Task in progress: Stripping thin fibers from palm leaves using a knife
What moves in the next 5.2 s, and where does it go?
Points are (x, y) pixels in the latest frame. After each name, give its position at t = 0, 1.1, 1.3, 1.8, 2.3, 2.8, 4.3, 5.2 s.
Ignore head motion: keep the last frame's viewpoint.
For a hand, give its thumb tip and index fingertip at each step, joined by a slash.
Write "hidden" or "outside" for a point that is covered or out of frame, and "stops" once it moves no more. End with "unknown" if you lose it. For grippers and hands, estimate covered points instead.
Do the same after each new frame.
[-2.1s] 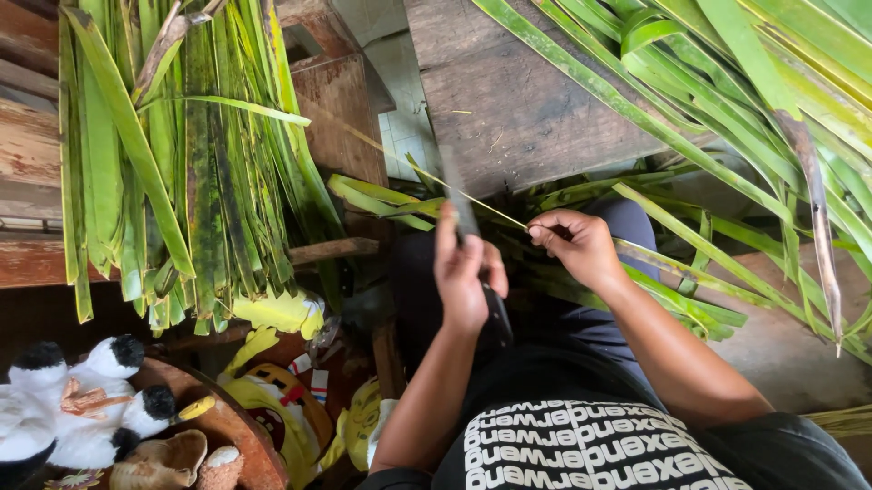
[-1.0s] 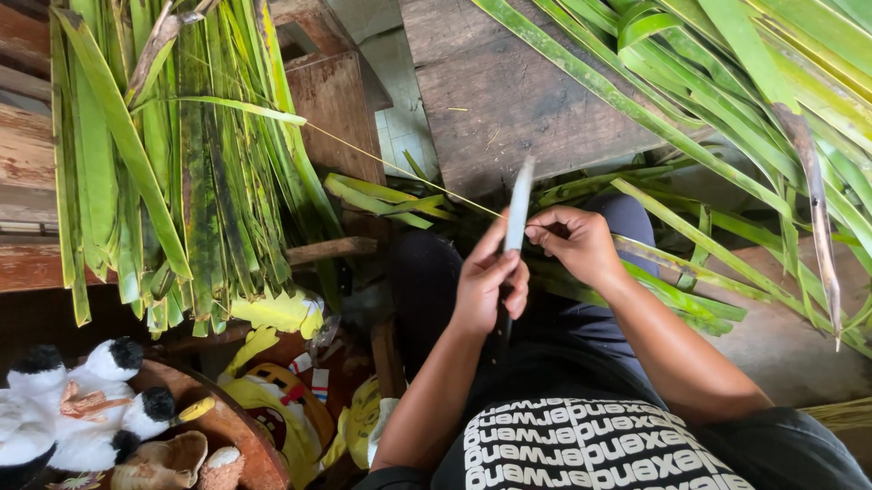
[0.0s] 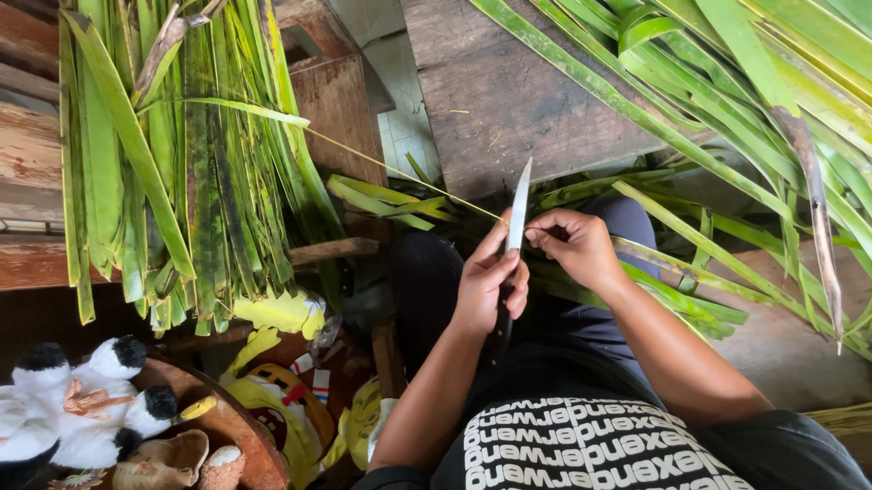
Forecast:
black-handled knife: (512, 256) (524, 266) (507, 256) (508, 259) (522, 263) (517, 266) (495, 250) (503, 253)
thin palm leaf midrib: (368, 159) (370, 156) (371, 155) (368, 161) (367, 163) (374, 155) (366, 151) (358, 175)
left hand: (517, 253)/(509, 213) (528, 266)/(516, 218) (512, 255)/(498, 210) (515, 255)/(503, 211) (528, 264)/(509, 217) (523, 259)/(511, 214) (500, 248)/(468, 211) (506, 251)/(500, 210)

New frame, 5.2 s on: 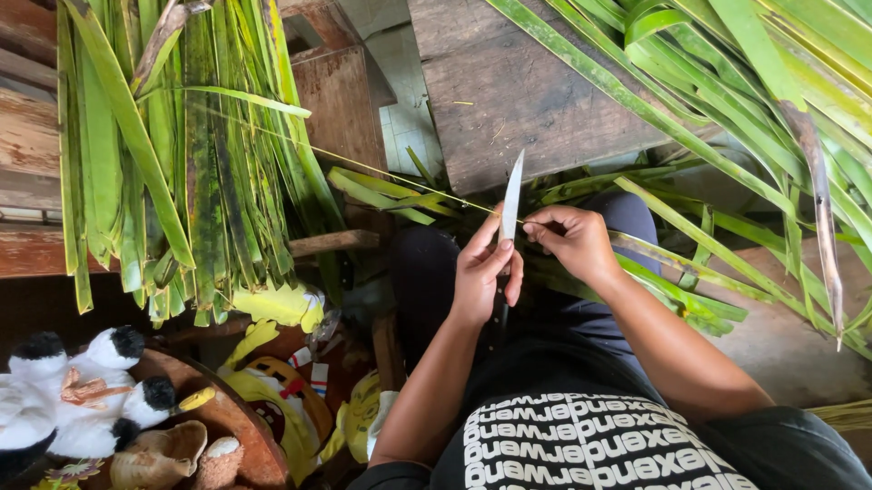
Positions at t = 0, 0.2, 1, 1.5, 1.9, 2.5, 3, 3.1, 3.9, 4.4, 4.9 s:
black-handled knife: (505, 245) (519, 253) (464, 232) (518, 256) (519, 256) (465, 237) (480, 242) (504, 248) (517, 255) (507, 255) (519, 259)
thin palm leaf midrib: (361, 165) (347, 166) (356, 166) (365, 139) (357, 149) (352, 168) (348, 166) (356, 153) (353, 149) (353, 130) (350, 119)
left hand: (509, 243)/(503, 202) (524, 250)/(515, 207) (467, 224)/(453, 195) (521, 256)/(503, 211) (521, 252)/(504, 209) (466, 228)/(442, 195) (484, 234)/(463, 198) (507, 242)/(486, 204) (524, 249)/(510, 208) (511, 252)/(489, 210) (525, 255)/(511, 213)

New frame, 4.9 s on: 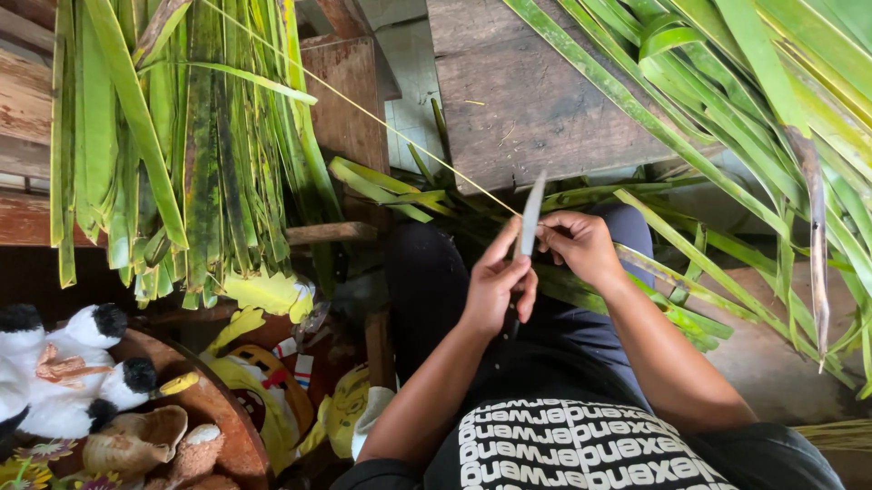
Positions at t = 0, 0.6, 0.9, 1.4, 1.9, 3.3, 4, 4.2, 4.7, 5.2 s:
black-handled knife: (522, 263) (465, 239) (513, 255) (527, 264) (518, 255) (529, 269) (518, 256) (500, 247) (508, 252) (484, 247)
thin palm leaf midrib: (361, 109) (342, 153) (344, 131) (351, 120) (352, 120) (348, 131) (351, 145) (348, 158) (353, 134) (345, 134)
left hand: (528, 259)/(517, 216) (467, 227)/(440, 197) (517, 251)/(502, 211) (535, 261)/(522, 217) (526, 249)/(513, 208) (538, 260)/(525, 216) (525, 249)/(511, 210) (505, 239)/(489, 202) (513, 247)/(485, 208) (488, 240)/(468, 204)

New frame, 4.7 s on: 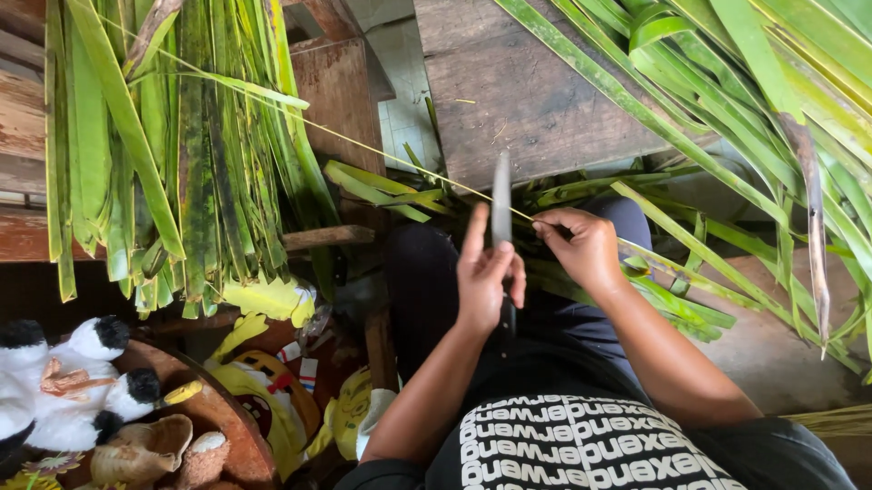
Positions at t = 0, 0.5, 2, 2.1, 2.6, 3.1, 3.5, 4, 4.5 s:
black-handled knife: (503, 250) (478, 246) (462, 249) (473, 253) (482, 247) (471, 247) (509, 266) (498, 259) (437, 250)
thin palm leaf midrib: (343, 137) (336, 138) (322, 177) (318, 178) (338, 136) (337, 133) (320, 192) (317, 197) (349, 165)
left hand: (508, 245)/(479, 207) (483, 239)/(462, 203) (464, 238)/(443, 210) (476, 242)/(453, 212) (485, 242)/(466, 204) (473, 244)/(454, 207) (515, 258)/(503, 219) (499, 248)/(491, 215) (436, 248)/(391, 222)
right hand: (539, 225)/(536, 222) (532, 238)/(532, 234) (530, 231)/(523, 226) (528, 233)/(523, 228) (533, 227)/(528, 216) (521, 243)/(520, 236) (529, 225)/(528, 221) (532, 221)/(534, 226) (538, 224)/(540, 222)

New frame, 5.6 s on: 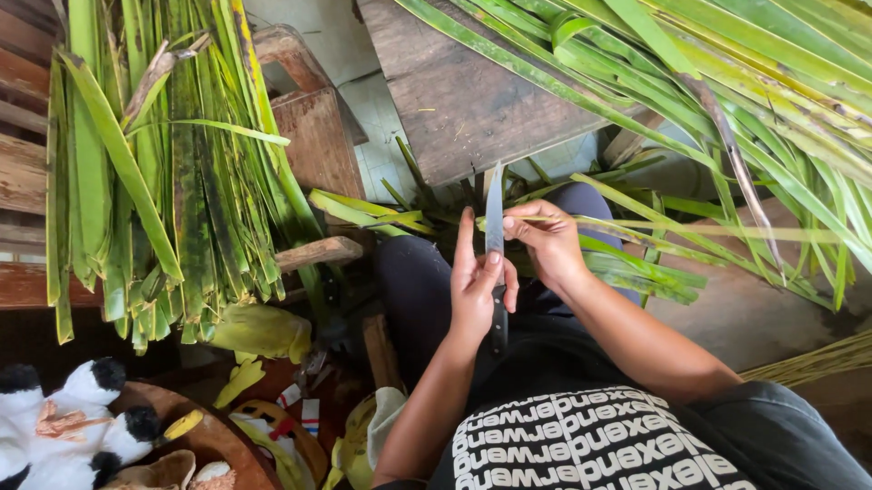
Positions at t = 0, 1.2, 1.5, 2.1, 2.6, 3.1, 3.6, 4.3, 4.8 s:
black-handled knife: (495, 257) (506, 257) (505, 256) (490, 251) (493, 247) (511, 262) (496, 244) (486, 246) (526, 259)
thin palm leaf midrib: (668, 227) (684, 347) (689, 350) (685, 360) (517, 244) (531, 241) (521, 242) (540, 220) (537, 236)
left hand: (495, 255)/(466, 212) (509, 256)/(479, 204) (510, 257)/(481, 202) (496, 248)/(491, 210) (496, 236)/(493, 203) (516, 257)/(488, 203) (504, 239)/(494, 206) (485, 243)/(476, 209) (529, 254)/(526, 213)
right hand: (505, 221)/(508, 212) (525, 245)/(510, 236) (522, 241)/(513, 240) (525, 243)/(517, 236) (520, 251)/(513, 243) (526, 245)/(522, 237) (523, 247)/(519, 238) (544, 233)/(538, 223) (541, 243)/(534, 232)

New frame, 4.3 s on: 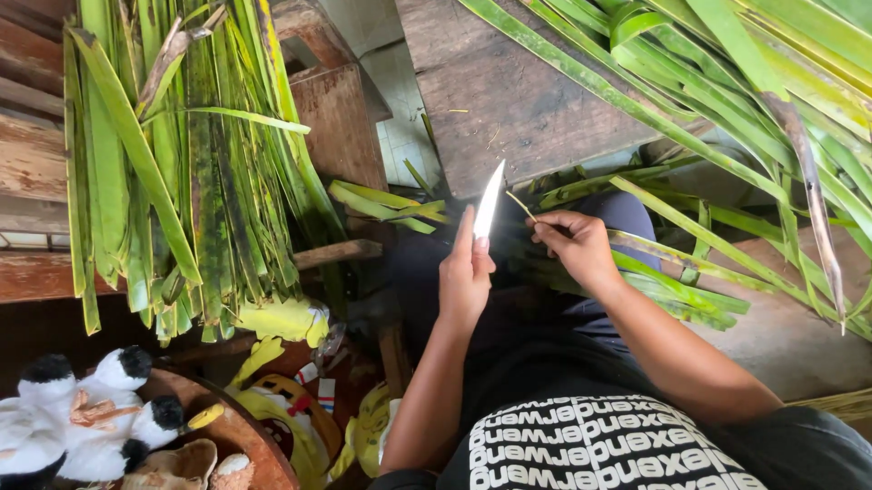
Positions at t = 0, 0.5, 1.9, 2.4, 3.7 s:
black-handled knife: (480, 246) (519, 256) (483, 226) (516, 253) (512, 249)
thin palm leaf midrib: (531, 216) (530, 232) (528, 241) (529, 237) (531, 229)
left hand: (479, 244)/(467, 211) (522, 250)/(516, 210) (484, 215)/(479, 191) (522, 237)/(523, 212) (517, 241)/(501, 200)
right hand: (537, 229)/(530, 220) (535, 239)/(527, 229) (536, 248)/(531, 241) (535, 246)/(529, 240) (534, 236)/(529, 231)

